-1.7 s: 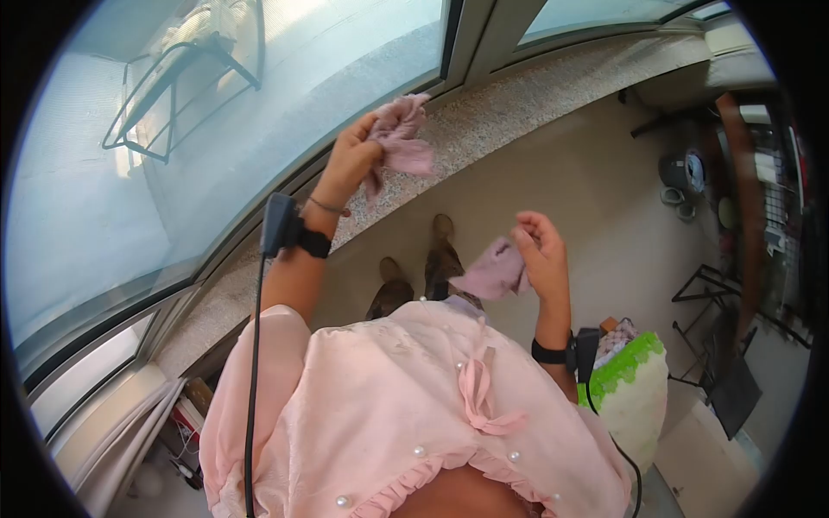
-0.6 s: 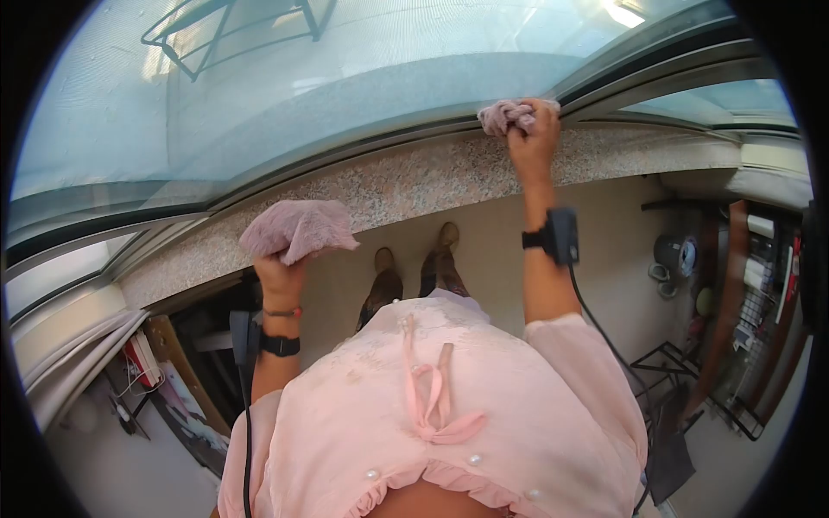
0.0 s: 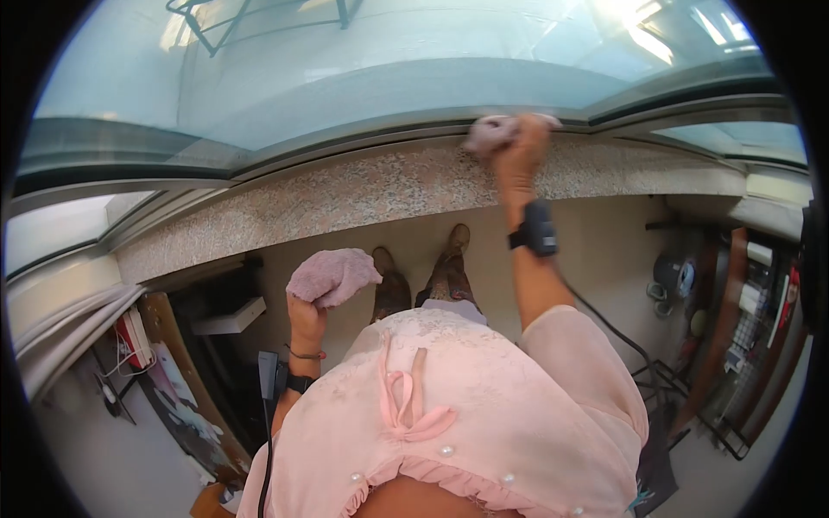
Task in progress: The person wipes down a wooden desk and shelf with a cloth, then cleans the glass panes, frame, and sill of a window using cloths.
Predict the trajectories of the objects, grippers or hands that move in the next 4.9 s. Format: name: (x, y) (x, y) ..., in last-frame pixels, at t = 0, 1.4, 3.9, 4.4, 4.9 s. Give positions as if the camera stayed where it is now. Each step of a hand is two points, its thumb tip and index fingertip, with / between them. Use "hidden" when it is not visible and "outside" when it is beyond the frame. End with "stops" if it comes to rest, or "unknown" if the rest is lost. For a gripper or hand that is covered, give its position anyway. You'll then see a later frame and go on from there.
mauve cleaning cloth: (503, 132) (294, 143) (22, 225) (272, 170) (254, 210)
mauve cleaning cloth: (333, 276) (287, 282) (233, 255) (256, 282) (255, 307)
left hand: (305, 277)/(320, 257) (272, 288)/(280, 278) (224, 261)/(228, 254) (245, 290)/(251, 279) (231, 296)/(243, 284)
right hand: (498, 123)/(496, 130) (371, 78)/(349, 66) unknown

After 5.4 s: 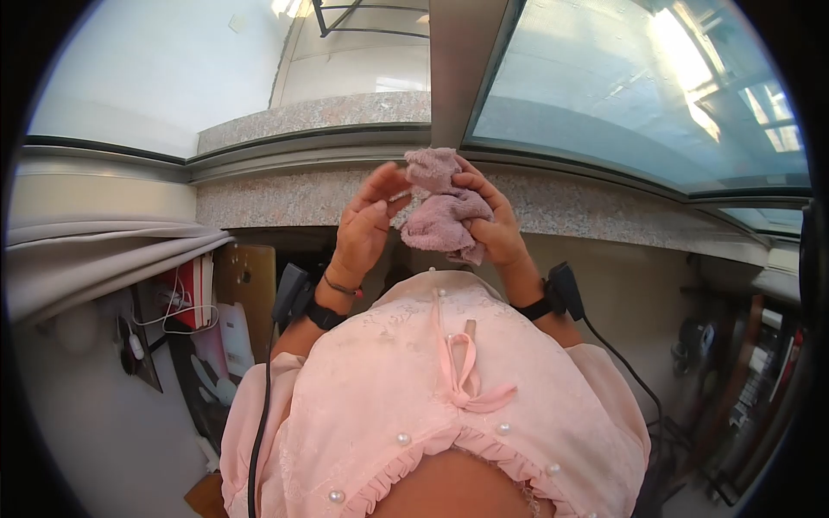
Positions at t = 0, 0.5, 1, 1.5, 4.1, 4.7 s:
mauve cleaning cloth: (433, 170) (163, 72) outside hidden hidden hidden
mauve cleaning cloth: (443, 225) (493, 179) (558, 100) (556, 107) hidden (553, 68)
left hand: (386, 204)/(395, 160) (151, 71)/(160, 49) (329, 12)/outside unknown
right hand: (467, 226)/(449, 171) (521, 185)/(528, 122) (581, 106)/(596, 82) (571, 103)/(586, 89) (554, 96)/(569, 89) (566, 63)/(593, 59)

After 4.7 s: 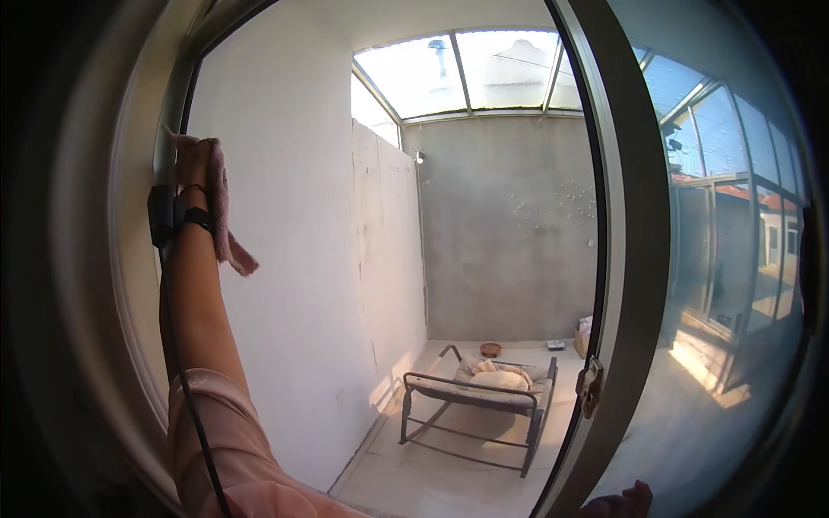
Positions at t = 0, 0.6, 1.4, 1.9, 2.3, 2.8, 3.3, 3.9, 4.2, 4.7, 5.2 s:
mauve cleaning cloth: (218, 201) (416, 27) (421, 113) (209, 256) (275, 171) (463, 199) (530, 264) (230, 431) (246, 454) (268, 481) outside
mauve cleaning cloth: (606, 508) (592, 507) (598, 503) (581, 514) (584, 505) (587, 508) (578, 516) outside outside outside outside
left hand: (208, 146)/(212, 155) (336, 51)/(338, 32) (397, 131)/(410, 112) (289, 268)/(272, 230) (294, 130)/(284, 111) (369, 194)/(365, 177) (509, 298)/(519, 260) (220, 396)/(212, 398) unknown
right hand: (614, 504)/(629, 489) (580, 499)/(613, 486) (575, 496)/(610, 482) (567, 495)/(592, 483) (557, 512)/(601, 487) (560, 514)/(600, 489) outside/(599, 492) (575, 504)/(606, 482) unknown

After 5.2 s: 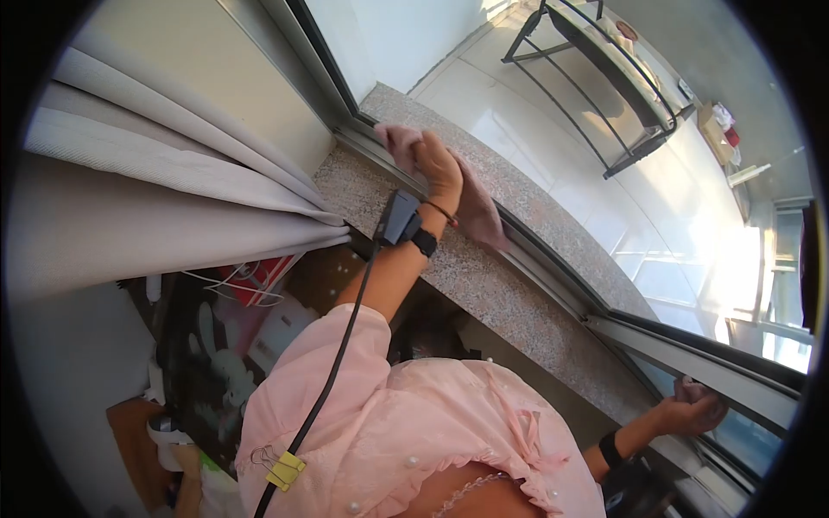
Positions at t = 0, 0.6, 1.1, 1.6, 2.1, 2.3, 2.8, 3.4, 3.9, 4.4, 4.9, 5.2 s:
mauve cleaning cloth: (447, 175) (343, 112) hidden (217, 7) (288, 89) (327, 158) (395, 203) (443, 235) (527, 306) (605, 393) (592, 361) (636, 413)
mauve cleaning cloth: (696, 394) (691, 392) (691, 396) (690, 394) (688, 392) (687, 392) (681, 395) (633, 434) (614, 458) (597, 463) (598, 475) (605, 485)
left hand: (422, 121)/(413, 121) (319, 102)/(313, 79) unknown
right hand: (705, 381)/(723, 383) (703, 378)/(716, 385) (711, 395)/(714, 390) (707, 396)/(703, 387) (700, 366)/(704, 383) (701, 368)/(704, 384) (698, 378)/(710, 385) (649, 427)/(662, 424) (621, 450)/(631, 444) (603, 457)/(610, 450) (608, 471)/(610, 466) (613, 481)/(614, 475)

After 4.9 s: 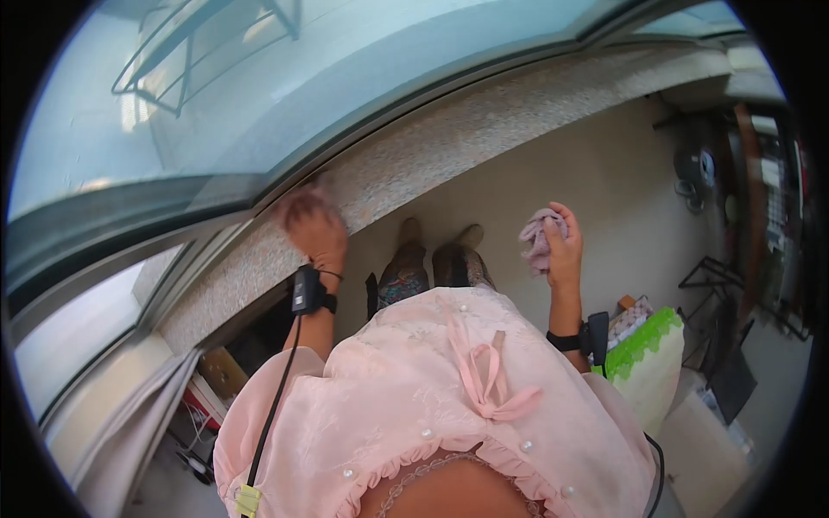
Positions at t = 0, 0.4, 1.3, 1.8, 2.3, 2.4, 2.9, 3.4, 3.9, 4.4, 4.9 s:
mauve cleaning cloth: (304, 207) (487, 118) (517, 101) (607, 77) (645, 66) (621, 68) (682, 54) (699, 68) (719, 63) (724, 64) (711, 66)
mauve cleaning cloth: (541, 238) (591, 224) (625, 190) (668, 170) (706, 177) (707, 176) (716, 165) (726, 135) (734, 139) (734, 143) (735, 123)
left hand: (326, 206)/(315, 190) (500, 135)/(503, 116) (526, 114)/(517, 96) (611, 89)/(611, 77) (647, 76)/(644, 64) (627, 78)/(622, 64) (684, 65)/(682, 54) (700, 76)/(701, 71) (721, 71)/(721, 66) (724, 69)/(724, 66) (709, 55)/(707, 56)
right hand: (545, 220)/(548, 204) (594, 208)/(593, 196) (622, 180)/(621, 166) (669, 167)/(667, 156) (706, 171)/(704, 163) (708, 170)/(706, 163) (715, 161)/(714, 157) (726, 132)/(724, 128) (734, 135)/(731, 132) (734, 141)/(731, 137) (735, 118)/(732, 113)

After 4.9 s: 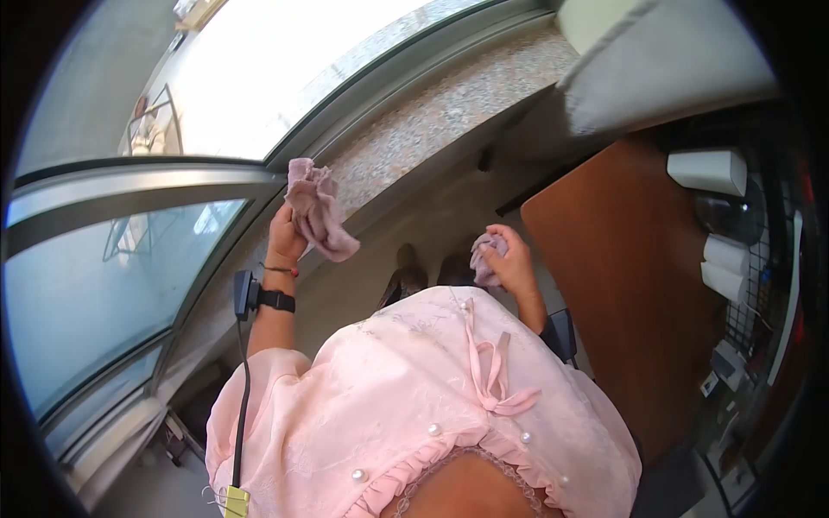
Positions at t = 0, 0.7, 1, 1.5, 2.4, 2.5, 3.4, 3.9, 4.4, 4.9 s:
mauve cleaning cloth: (317, 210) (316, 211) (303, 221) (369, 184) (278, 250) (252, 276) (205, 284) (221, 258) (175, 325) (173, 327)
mauve cleaning cloth: (487, 258) (432, 261) (420, 239) (428, 225) (374, 253) (367, 260) (401, 283) (340, 275) (293, 305) (280, 312)
left hand: (298, 197)/(317, 184) (312, 217)/(292, 211) (302, 238)/(290, 223) (364, 211)/(361, 191) (273, 264)/(271, 252) (249, 290)/(245, 281) (219, 277)/(211, 266) (234, 265)/(232, 262) (187, 319)/(179, 315) (186, 323)/(183, 317)
right hand: (484, 248)/(491, 230) (429, 242)/(430, 230) (449, 202)/(415, 194) (443, 198)/(415, 197) (380, 217)/(357, 230) (371, 226)/(351, 239) (404, 261)/(391, 257) (335, 253)/(327, 251) (287, 290)/(286, 286) (272, 295)/(273, 295)

